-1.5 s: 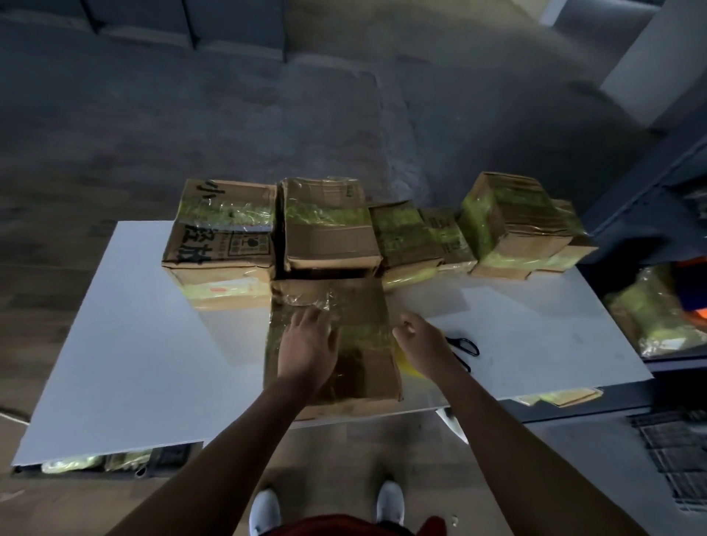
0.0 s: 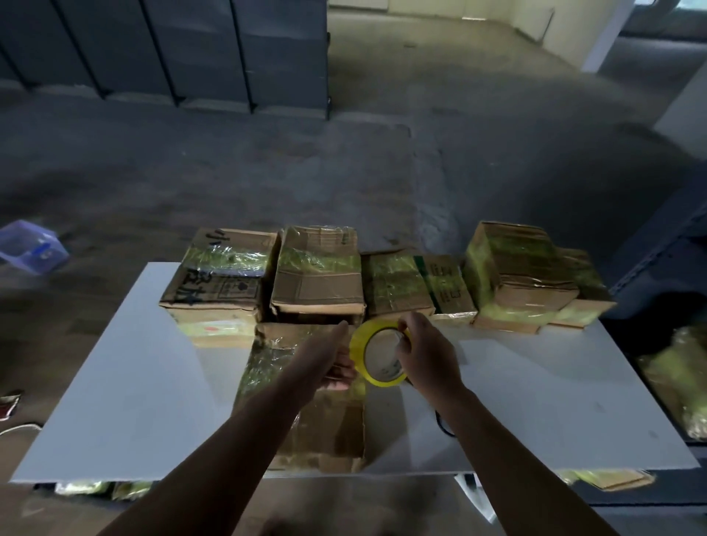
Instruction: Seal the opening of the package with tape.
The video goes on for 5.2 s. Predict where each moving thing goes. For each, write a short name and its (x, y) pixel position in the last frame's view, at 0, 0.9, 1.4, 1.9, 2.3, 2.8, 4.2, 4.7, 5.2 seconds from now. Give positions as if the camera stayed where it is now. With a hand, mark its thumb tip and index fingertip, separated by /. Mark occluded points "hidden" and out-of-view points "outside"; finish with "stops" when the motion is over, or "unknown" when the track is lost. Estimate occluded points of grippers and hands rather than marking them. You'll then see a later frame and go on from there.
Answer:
yellow tape roll: (381, 353) (320, 329) (311, 350) (264, 348) (223, 353) (208, 362) (201, 357) (269, 359) (294, 364)
left hand: (346, 323)/(352, 353) (318, 325)/(321, 315) (305, 326)/(306, 329) (274, 343)/(271, 358) (240, 358)/(239, 370) (236, 366)/(236, 384) (256, 358)/(249, 367) (255, 360)/(247, 369) (305, 405)/(284, 358)
right hand: (404, 338)/(401, 328) (365, 315)/(365, 305) (351, 335)/(342, 341) (312, 313)/(326, 345) (282, 314)/(303, 346) (268, 341)/(294, 355) (261, 334)/(273, 351) (305, 341)/(330, 356) (309, 342)/(334, 359)

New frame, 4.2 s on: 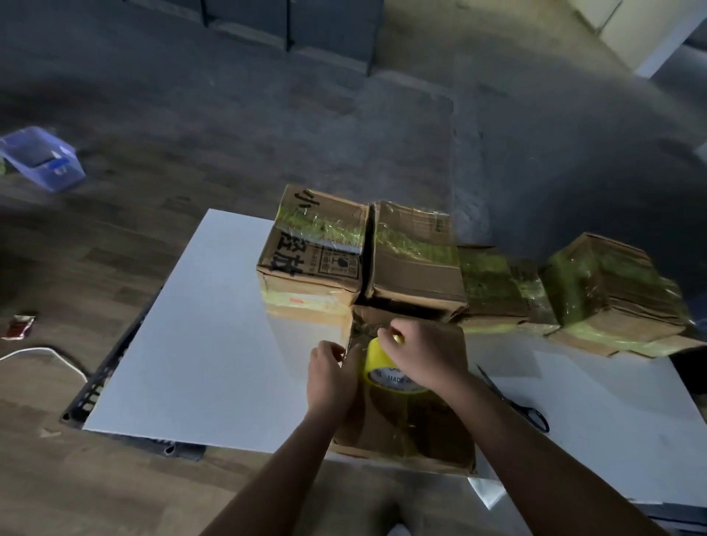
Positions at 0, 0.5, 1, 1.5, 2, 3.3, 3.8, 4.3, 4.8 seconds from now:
brown cardboard box with shipping label: (404, 396) (405, 392) (413, 395) (410, 393) (407, 391) (410, 386) (448, 384) (439, 379) (406, 371)
yellow tape roll: (394, 366) (443, 374) (446, 377) (461, 382) (464, 383) (493, 408) (517, 381) (486, 332) (457, 333)
left hand: (355, 344)/(343, 351) (350, 345)/(338, 352) (419, 407)/(391, 351) (418, 407)/(387, 352) (442, 413)/(415, 358) (463, 421)/(455, 366) (473, 389)/(484, 333) (416, 375)/(428, 310) (406, 362)/(393, 306)
right hand: (380, 325)/(397, 348) (425, 340)/(454, 362) (430, 342)/(455, 364) (450, 347)/(464, 369) (466, 360)/(471, 375) (490, 383)/(489, 392) (505, 346)/(519, 370) (500, 308)/(489, 323) (453, 297)/(469, 321)

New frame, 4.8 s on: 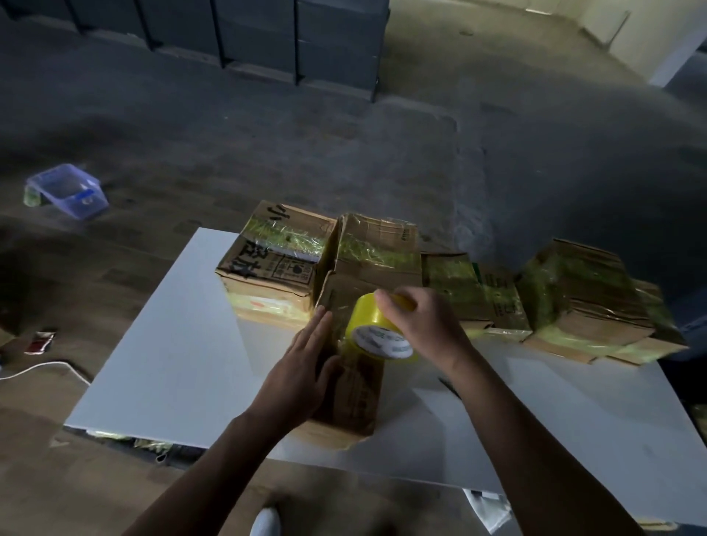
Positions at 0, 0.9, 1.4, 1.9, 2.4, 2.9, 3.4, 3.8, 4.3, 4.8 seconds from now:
brown cardboard box with shipping label: (337, 365) (331, 360) (329, 361) (371, 381) (367, 396) (372, 396) (376, 397) (379, 397) (374, 394) (374, 393)
yellow tape roll: (381, 327) (417, 340) (401, 365) (408, 348) (352, 356) (357, 363) (409, 376) (413, 377) (445, 388) (490, 405)
left hand: (342, 357)/(331, 305) (371, 374)/(336, 307) (376, 373)/(358, 310) (360, 372)/(336, 328) (313, 382)/(311, 353) (339, 387)/(328, 347) (364, 392)/(353, 336) (378, 397)/(359, 346) (415, 403)/(396, 350) (416, 407)/(394, 357)
right hand: (374, 293)/(396, 317) (414, 311)/(424, 338) (399, 337)/(421, 363) (405, 314)/(412, 332) (344, 325)/(359, 346) (355, 333)/(362, 337) (398, 345)/(421, 367) (412, 354)/(428, 379) (441, 357)/(461, 381) (479, 370)/(507, 397)

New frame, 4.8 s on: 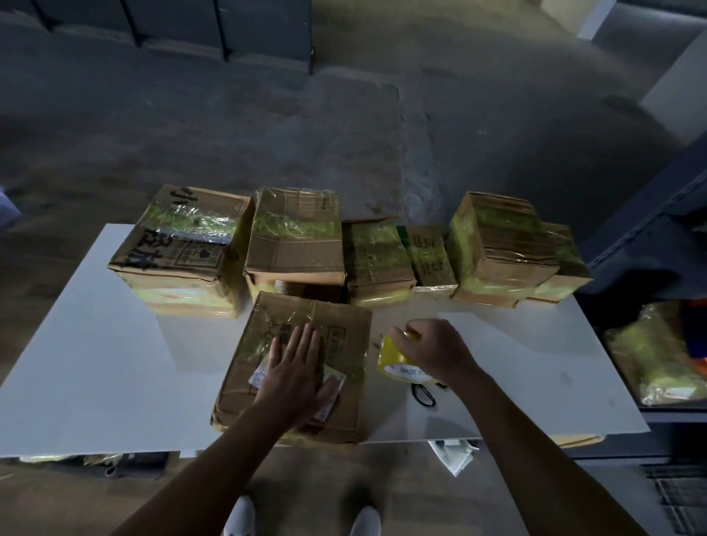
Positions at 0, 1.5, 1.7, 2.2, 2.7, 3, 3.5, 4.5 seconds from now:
brown cardboard box with shipping label: (295, 367) (271, 355) (267, 352) (254, 361) (244, 358) (246, 357) (248, 354) (275, 353)
yellow tape roll: (404, 359) (348, 316) (311, 295) (264, 299) (277, 299) (311, 306) (321, 314) (323, 317)
left hand: (337, 374)/(316, 329) (297, 336)/(285, 299) (257, 331)/(243, 289) (234, 343)/(227, 291) (245, 345)/(224, 296) (275, 331)/(241, 278) (299, 351)/(267, 288) (290, 334)/(254, 286)
right hand: (393, 328)/(418, 349) (336, 284)/(347, 306) (317, 267)/(322, 284) (258, 264)/(269, 281) (272, 261)/(298, 293) (295, 260)/(321, 291) (314, 280)/(328, 302) (312, 290)/(331, 304)

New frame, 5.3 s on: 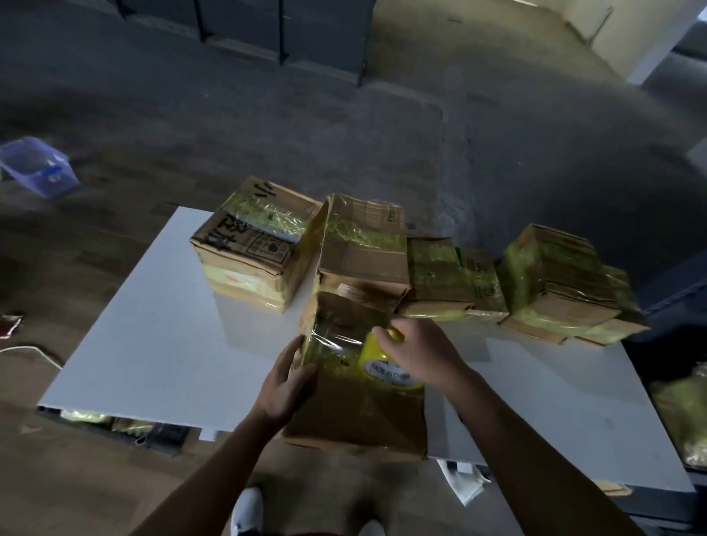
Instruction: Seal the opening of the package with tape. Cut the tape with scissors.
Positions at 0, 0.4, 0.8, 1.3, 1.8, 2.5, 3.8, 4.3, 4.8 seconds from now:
brown cardboard box with shipping label: (358, 381) (354, 384) (354, 382) (348, 380) (350, 379) (346, 380) (325, 366) (323, 361) (322, 358)
yellow tape roll: (390, 359) (365, 359) (376, 361) (398, 365) (443, 373) (466, 388) (400, 449) (377, 450) (377, 450)
left hand: (318, 360)/(305, 338) (332, 383)/(324, 334) (336, 383)/(324, 340) (371, 387)/(350, 342) (377, 389)/(350, 351) (423, 422)/(380, 352) (365, 428)/(375, 384) (343, 424)/(364, 384) (321, 427)/(357, 377)
right hand: (377, 326)/(405, 348) (353, 320)/(372, 342) (371, 331)/(385, 359) (386, 330)/(409, 356) (419, 345)/(454, 366) (442, 361)/(470, 378) (403, 406)/(420, 427) (460, 401)/(459, 400) (466, 407)/(467, 395)

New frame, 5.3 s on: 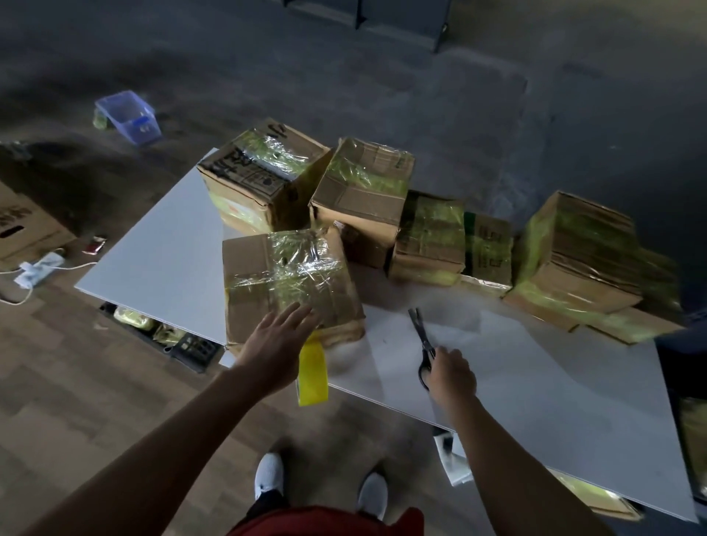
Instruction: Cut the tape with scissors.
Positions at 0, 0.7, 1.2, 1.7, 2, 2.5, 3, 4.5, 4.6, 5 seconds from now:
yellow tape roll: (313, 374) (311, 377) (316, 375) (314, 376) (315, 375) (313, 375) (313, 374) (343, 384) (361, 385) (415, 372)
black scissors: (426, 349) (351, 338) (368, 342) (357, 342) (344, 339) (339, 338) (342, 336) (385, 350) (410, 356) (454, 364)
left hand: (287, 341)/(318, 309) (305, 349)/(283, 343) (305, 367)/(292, 348) (306, 367)/(293, 349) (305, 369)/(293, 357) (306, 370)/(295, 358) (305, 370)/(294, 358) (334, 380)/(331, 372) (347, 376)/(348, 368) (392, 360)/(403, 357)
right hand: (427, 362)/(439, 351) (363, 353)/(355, 339) (376, 358)/(370, 341) (366, 358)/(361, 345) (350, 354)/(348, 341) (349, 353)/(347, 341) (354, 353)/(355, 340) (386, 375)/(386, 356) (407, 381)/(410, 364) (453, 384)/(462, 373)

